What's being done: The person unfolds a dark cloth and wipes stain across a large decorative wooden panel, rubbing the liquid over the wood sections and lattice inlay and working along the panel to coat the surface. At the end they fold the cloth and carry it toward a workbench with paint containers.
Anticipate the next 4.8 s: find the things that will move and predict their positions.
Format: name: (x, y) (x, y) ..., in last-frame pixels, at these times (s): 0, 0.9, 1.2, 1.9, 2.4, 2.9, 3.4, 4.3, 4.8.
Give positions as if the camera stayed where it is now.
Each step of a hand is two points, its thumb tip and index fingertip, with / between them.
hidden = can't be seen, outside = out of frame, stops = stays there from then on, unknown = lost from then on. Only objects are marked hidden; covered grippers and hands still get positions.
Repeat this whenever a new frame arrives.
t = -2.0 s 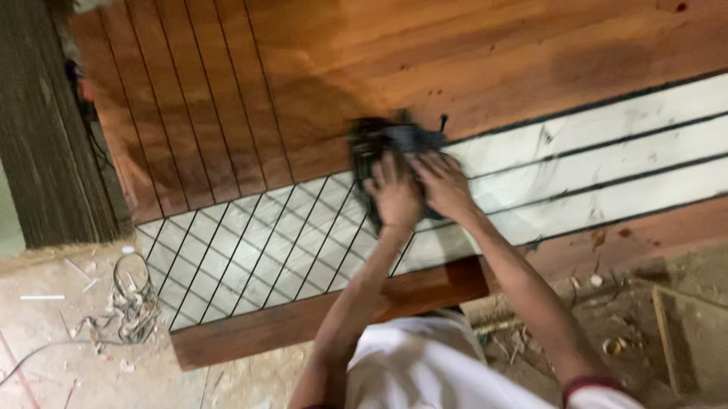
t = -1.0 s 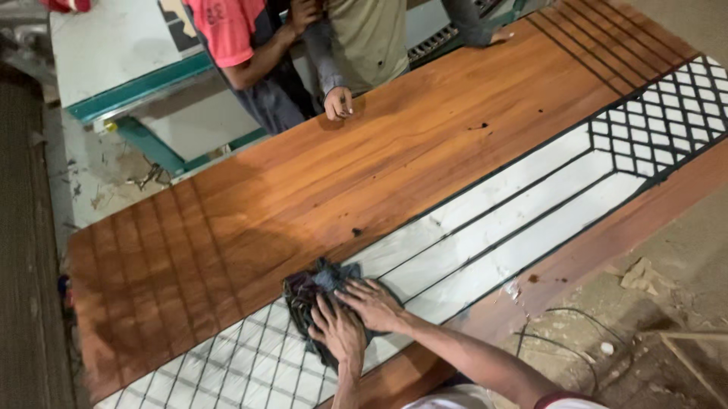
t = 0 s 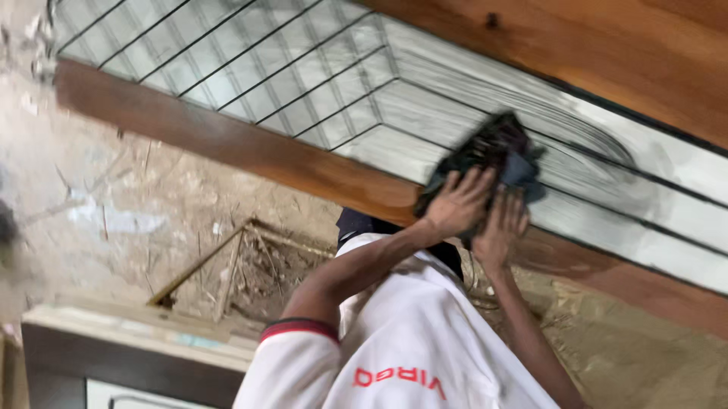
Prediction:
dark crumpled cloth: (487, 170) (499, 175) (630, 227) (517, 28) outside (722, 16) outside outside outside
left hand: (483, 212)/(493, 186) (492, 208)/(504, 179) (612, 252)/(643, 229) (514, 61)/(517, 11) outside (693, 44)/(719, 1) outside (454, 8)/outside outside
right hand: (481, 214)/(504, 188) (507, 215)/(523, 190) (619, 253)/(662, 239) (522, 62)/(537, 13) outside (710, 52)/outside outside (456, 11)/outside outside

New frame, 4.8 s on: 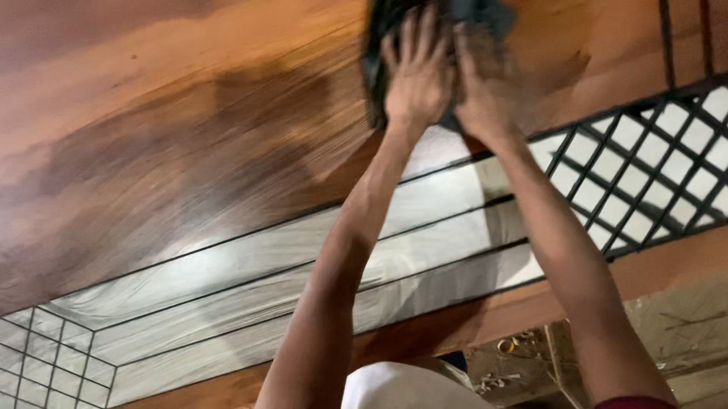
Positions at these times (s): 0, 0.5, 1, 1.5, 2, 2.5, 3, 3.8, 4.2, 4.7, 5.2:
dark crumpled cloth: (435, 48) (451, 11) (264, 208) (307, 180) (481, 120) (199, 273) (414, 204) (293, 278) (308, 305) (619, 223) (504, 247)
left hand: (453, 60)/(448, 7) (461, 10)/outside (281, 227)/(255, 206) (334, 187)/(298, 168) (497, 145)/(489, 107) (224, 276)/(192, 264) (440, 231)/(420, 199) (316, 301)/(290, 282) (332, 319)/(303, 299) (631, 253)/(639, 213) (515, 263)/(487, 241)
right hand: (438, 61)/(454, 4) (453, 21)/outside (282, 231)/(251, 206) (338, 196)/(307, 175) (490, 152)/(501, 111) (212, 296)/(174, 274) (444, 232)/(433, 201) (325, 306)/(296, 283) (335, 328)/(310, 308) (626, 255)/(647, 226) (517, 270)/(502, 244)

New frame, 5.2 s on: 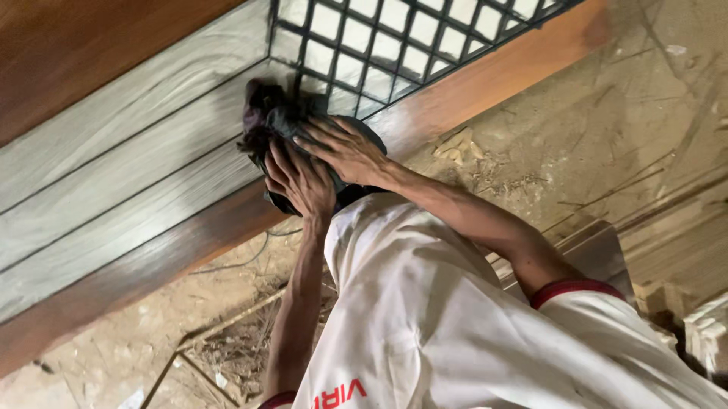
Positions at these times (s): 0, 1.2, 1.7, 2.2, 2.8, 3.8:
dark crumpled cloth: (301, 139) outside outside outside outside outside
left hand: (316, 152)/(283, 135) outside outside outside outside outside
right hand: (327, 161)/(294, 135) outside outside outside outside outside

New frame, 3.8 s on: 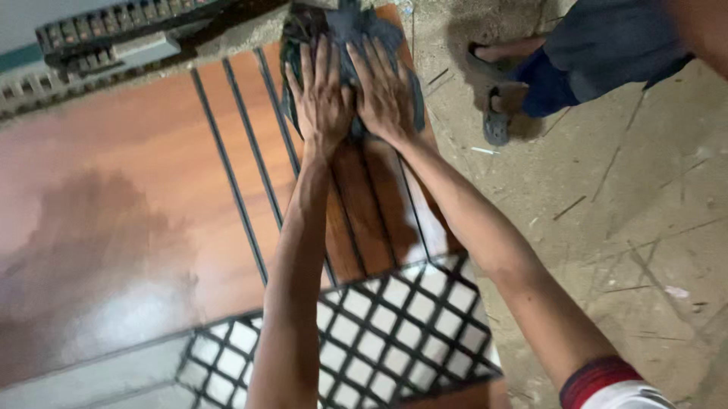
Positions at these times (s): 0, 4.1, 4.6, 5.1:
dark crumpled cloth: (347, 66) hidden (306, 214) (407, 309)

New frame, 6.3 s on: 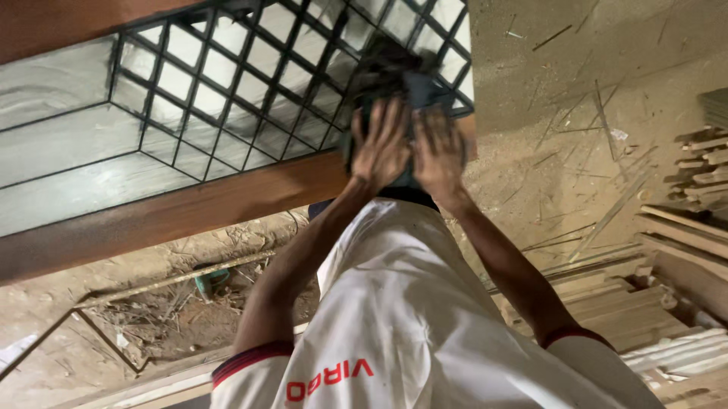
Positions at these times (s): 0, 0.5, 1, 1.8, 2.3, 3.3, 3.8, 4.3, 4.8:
dark crumpled cloth: (400, 108) (424, 73) (419, 16) (126, 73) (260, 37) (209, 61) (237, 113) (187, 143) (260, 61)
left hand: (415, 140)/(411, 95) (440, 86)/(426, 33) (437, 26)/outside (154, 71)/(94, 26) (287, 67)/(266, 11) (239, 88)/(202, 29) (278, 136)/(244, 93) (216, 163)/(179, 129) (285, 67)/(247, 12)
right hand: (406, 134)/(416, 101) (425, 82)/(421, 40) (412, 21)/outside (128, 83)/(73, 31) (256, 58)/(249, 2) (218, 86)/(185, 32) (259, 137)/(230, 104) (203, 165)/(169, 133) (274, 73)/(244, 20)

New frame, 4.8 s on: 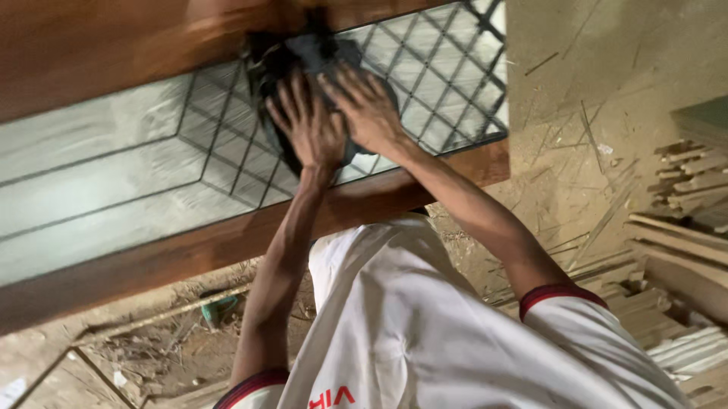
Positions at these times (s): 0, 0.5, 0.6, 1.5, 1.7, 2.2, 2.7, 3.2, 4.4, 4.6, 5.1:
dark crumpled cloth: (316, 97) (413, 71) (391, 78) (453, 39) (437, 74) (447, 57) (460, 19) (461, 34) (368, 93) (320, 104) (407, 31)
left hand: (340, 101)/(308, 53) (425, 98)/(413, 45) (410, 84)/(386, 36) (478, 41)/outside (460, 87)/(439, 38) (470, 61)/(456, 14) (489, 24)/outside (486, 34)/outside (377, 116)/(357, 71) (333, 116)/(301, 78) (428, 53)/outside
right hand: (326, 107)/(305, 61) (406, 101)/(406, 56) (388, 99)/(377, 56) (457, 60)/(460, 9) (440, 97)/(439, 52) (455, 80)/(453, 32) (459, 43)/outside (461, 46)/outside (380, 118)/(359, 82) (333, 118)/(308, 83) (419, 55)/(416, 6)

